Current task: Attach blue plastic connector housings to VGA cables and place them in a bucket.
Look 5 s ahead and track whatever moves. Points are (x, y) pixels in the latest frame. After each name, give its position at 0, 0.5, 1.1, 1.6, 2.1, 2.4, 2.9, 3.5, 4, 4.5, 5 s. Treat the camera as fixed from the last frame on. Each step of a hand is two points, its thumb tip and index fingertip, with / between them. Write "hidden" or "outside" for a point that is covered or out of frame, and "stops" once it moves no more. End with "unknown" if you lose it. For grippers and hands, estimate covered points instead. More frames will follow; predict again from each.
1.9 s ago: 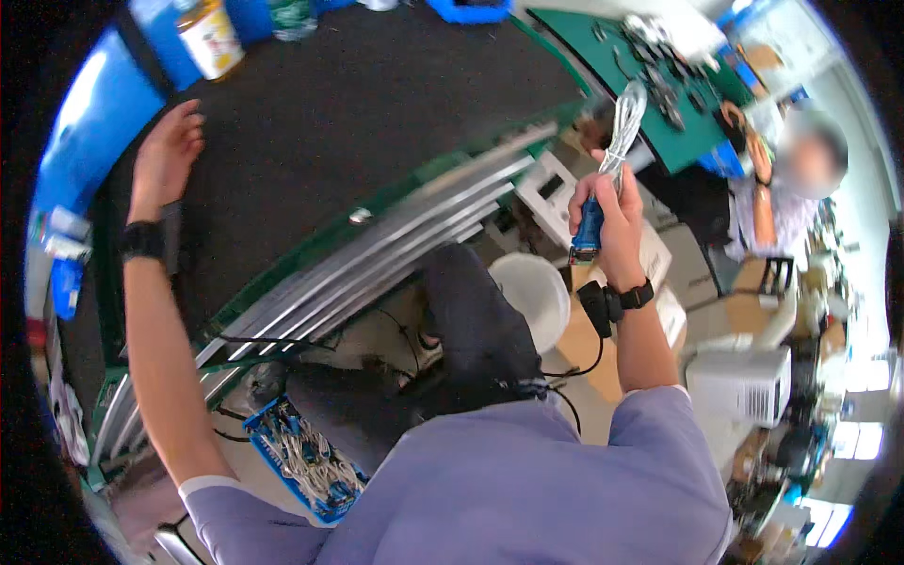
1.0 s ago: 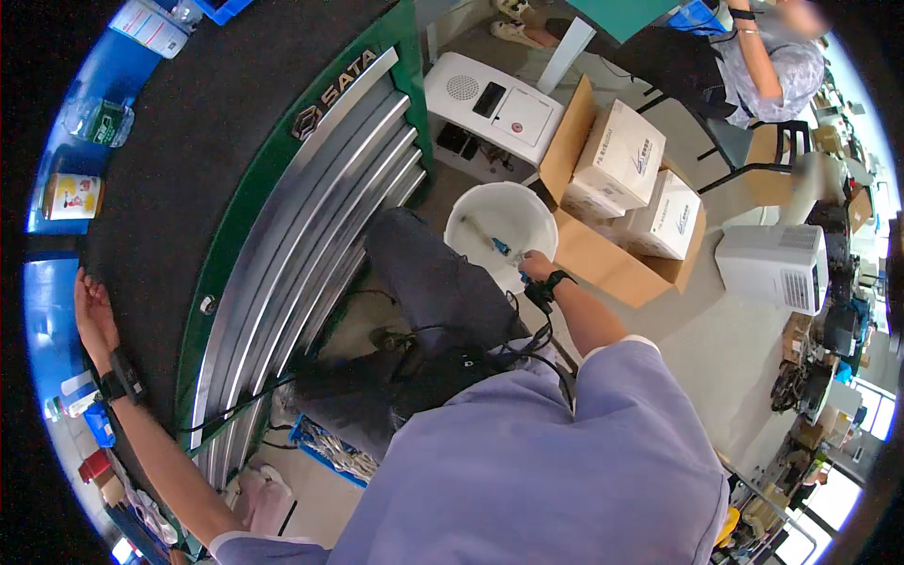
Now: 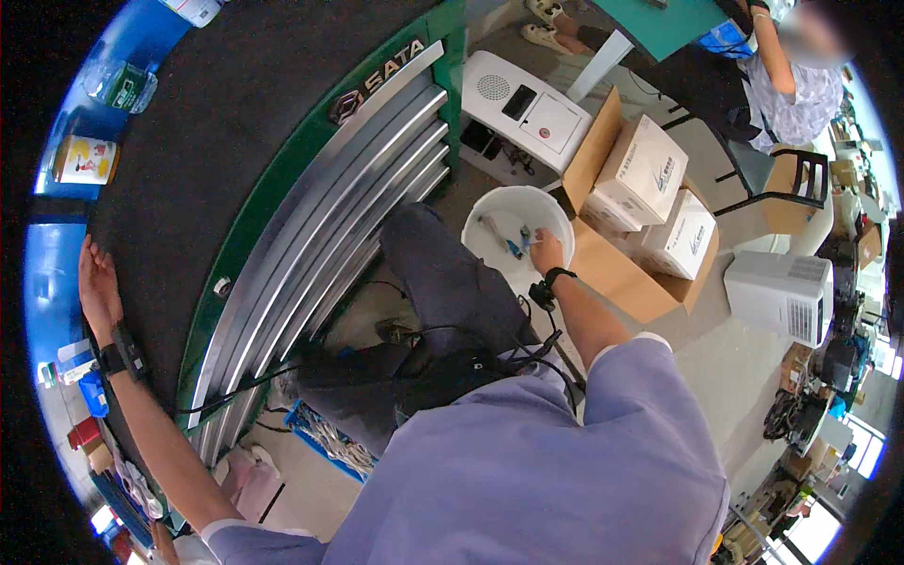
coiled silver cable with blue connector: hidden hidden hidden hidden hidden (360, 425) (283, 453) (61, 345) (79, 235) (82, 250) (95, 248)
small black adapter with green terminal block: hidden hidden hidden hidden hidden hidden hidden (96, 340) (105, 292) (119, 249) (131, 300)
left hand: (87, 253)/(93, 234) (77, 315)/(77, 284) (376, 495)/(380, 494) (382, 436)/(383, 432) (370, 410)/(357, 411) (376, 418)/(368, 420) (294, 463)/(294, 453) (82, 374)/(80, 347) (70, 260)/(71, 227) (77, 258)/(82, 229) (82, 254)/(97, 226)
right hand: (533, 244)/(537, 232) (550, 264)/(549, 259) (383, 177)/(383, 169) (178, 142)/(186, 136) (194, 139)/(202, 135) (191, 149)/(199, 147) (182, 165)/(188, 166) (111, 362)/(83, 335) (116, 239)/(106, 226) (112, 240)/(113, 240) (84, 217)/(76, 219)

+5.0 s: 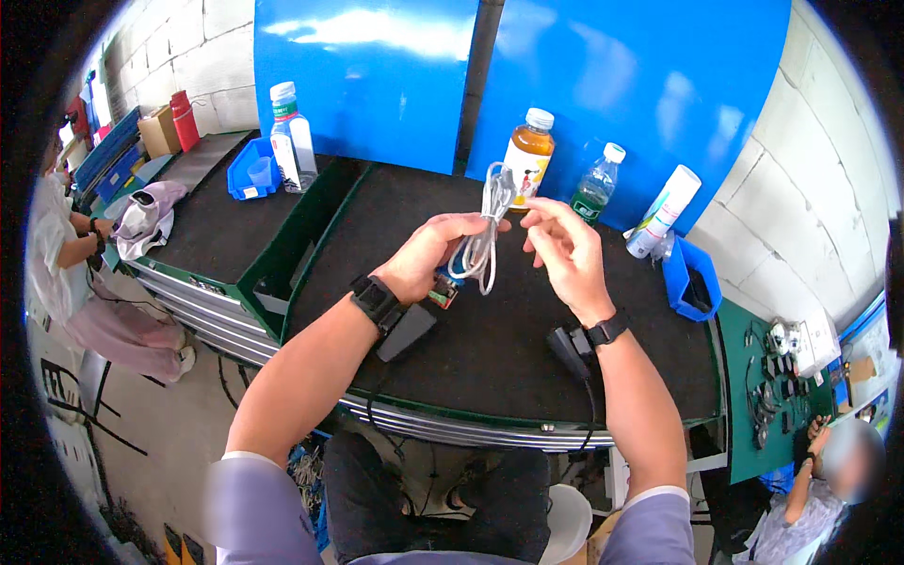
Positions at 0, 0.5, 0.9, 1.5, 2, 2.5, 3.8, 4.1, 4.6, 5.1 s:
coiled silver cable with blue connector: (484, 233) (498, 244) (500, 235) (500, 245) (507, 242) (506, 241) (514, 245) (512, 251) (462, 201) (466, 201)
small black adapter with green terminal block: (442, 294) (448, 304) (463, 296) (456, 310) (470, 307) (474, 314) (481, 313) (478, 312) (492, 263) (496, 265)
left hand: (481, 217)/(500, 228) (499, 234)/(513, 242) (506, 240)/(519, 229) (502, 240)/(517, 248) (514, 252)/(526, 241) (505, 241)/(525, 239) (511, 245)/(526, 239) (512, 260)/(521, 244) (466, 204)/(464, 196) (475, 206)/(473, 181)
right hand: (533, 230)/(523, 210) (521, 237)/(522, 230) (520, 233)/(521, 235) (522, 246)/(515, 232) (527, 225)/(530, 226) (530, 233)/(528, 219) (530, 226)/(530, 234) (527, 226)/(521, 233) (489, 262)/(502, 228) (487, 277)/(501, 221)

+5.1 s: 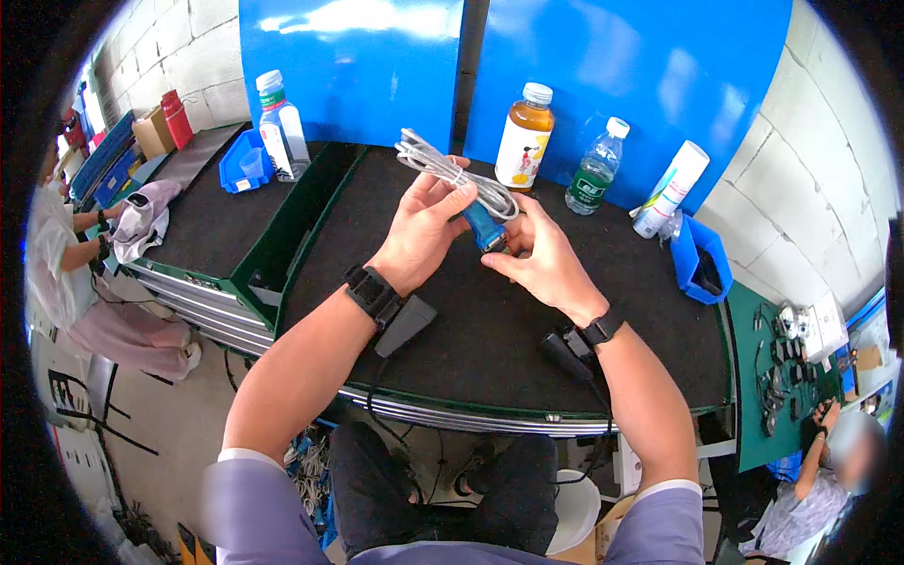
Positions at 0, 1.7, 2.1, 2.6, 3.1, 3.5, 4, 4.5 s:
coiled silver cable with blue connector: (462, 181) (450, 190) (450, 192) (451, 189) (452, 189) (451, 188) (442, 185) (438, 185)
small black adapter with green terminal block: (496, 247) (518, 219) (518, 224) (520, 221) (522, 223) (522, 224) (533, 221) (570, 189)
left hand: (471, 186)/(469, 161) (489, 207)/(496, 202) (487, 209)/(494, 201) (490, 206)/(497, 201) (489, 205)/(497, 202) (486, 205)/(492, 201) (478, 197)/(487, 193) (472, 191)/(481, 189)
right hand: (487, 260)/(500, 201) (511, 238)/(516, 202) (506, 242)/(515, 205) (508, 241)/(519, 206) (515, 239)/(522, 206) (511, 242)/(521, 211) (524, 233)/(528, 205) (589, 176)/(550, 179)

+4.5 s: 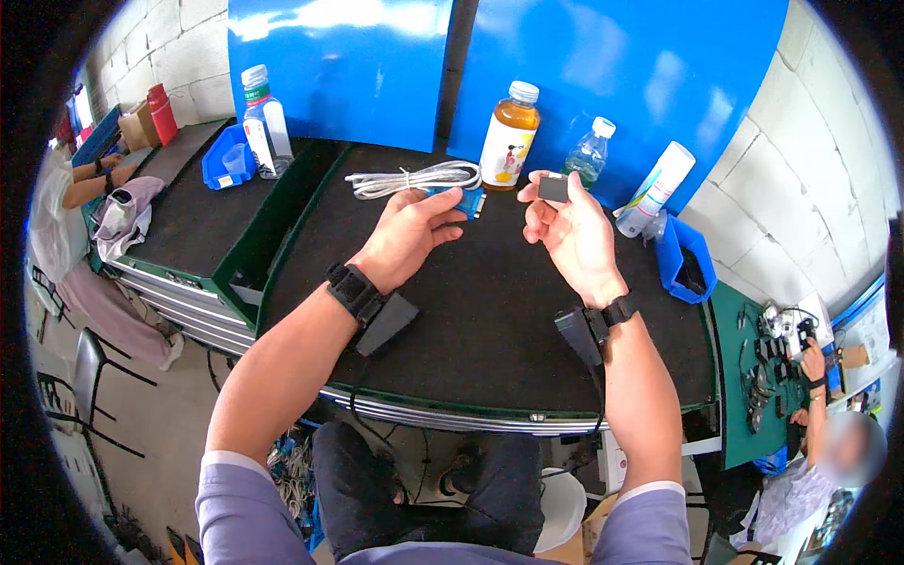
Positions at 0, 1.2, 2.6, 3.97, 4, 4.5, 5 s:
small black adapter with green terminal block: (554, 188) (556, 191) (501, 207) (497, 211) stops
right hand: (574, 175)/(534, 178) (547, 191)/(535, 172) (515, 206)/(507, 199) (497, 225)/(507, 203) (496, 225)/(507, 202) (506, 222)/(503, 200) (499, 226)/(504, 205)

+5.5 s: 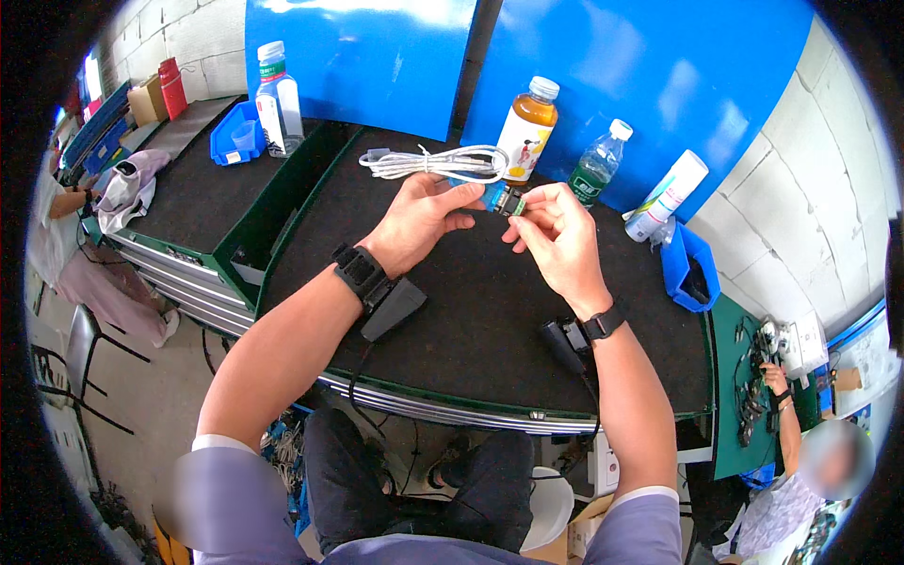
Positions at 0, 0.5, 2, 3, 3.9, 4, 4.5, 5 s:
coiled silver cable with blue connector: (441, 167) (443, 169) (469, 146) (473, 144) (481, 146) (480, 145) (478, 148) (474, 151)
small black adapter with green terminal block: (510, 203) (511, 207) (497, 216) (499, 217) (504, 221) (504, 221) (503, 221) (513, 216)
left hand: (477, 185)/(482, 175) (480, 189)/(483, 181) (481, 178)/(487, 163) stops
right hand: (515, 218)/(522, 202) (514, 220)/(521, 205) (514, 220)/(514, 208) (510, 224)/(506, 199) (504, 226)/(498, 215) (506, 224)/(501, 211) (500, 231)/(501, 201) (497, 229)/(508, 202)

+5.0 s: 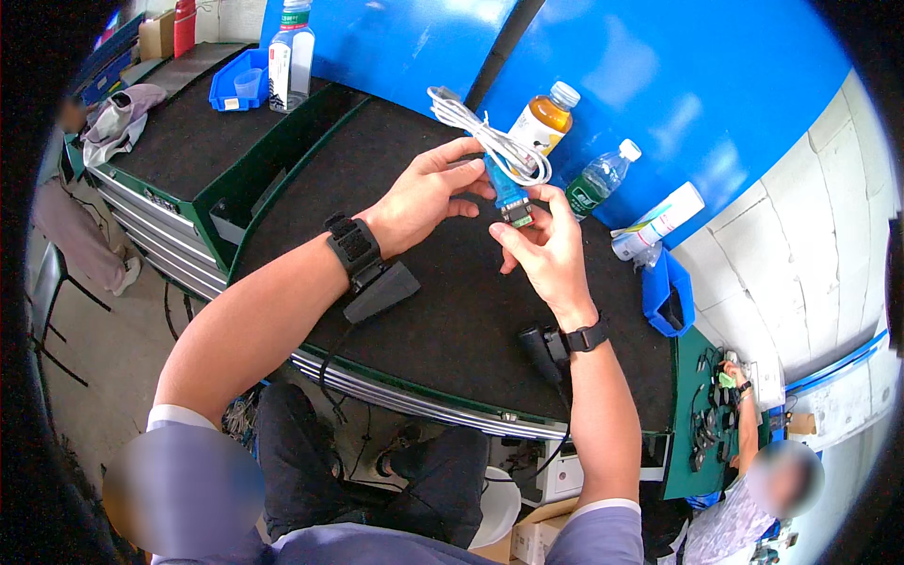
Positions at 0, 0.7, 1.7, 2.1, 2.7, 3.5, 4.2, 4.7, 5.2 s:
coiled silver cable with blue connector: (490, 141) (459, 146) (461, 146) (461, 147) (476, 160) (595, 294) (469, 528) (479, 505) hidden
small black adapter with green terminal block: (517, 213) (524, 216) (513, 209) (511, 210) (492, 236) (578, 390) hidden hidden hidden
left hand: (480, 163)/(498, 150) (484, 156)/(474, 166) (472, 147)/(482, 156) (472, 149)/(482, 160) (481, 168)/(495, 170) (457, 173)/(473, 169) (414, 129)/(425, 121) (412, 127)/(420, 117) (299, 219)/(323, 189)
right hand: (500, 223)/(514, 198) (549, 197)/(507, 237) (496, 225)/(508, 212) (498, 228)/(512, 209) (528, 198)/(515, 184) (601, 365)/(586, 343) (474, 527)/(467, 535) (472, 536)/(471, 545) (488, 535)/(486, 537)

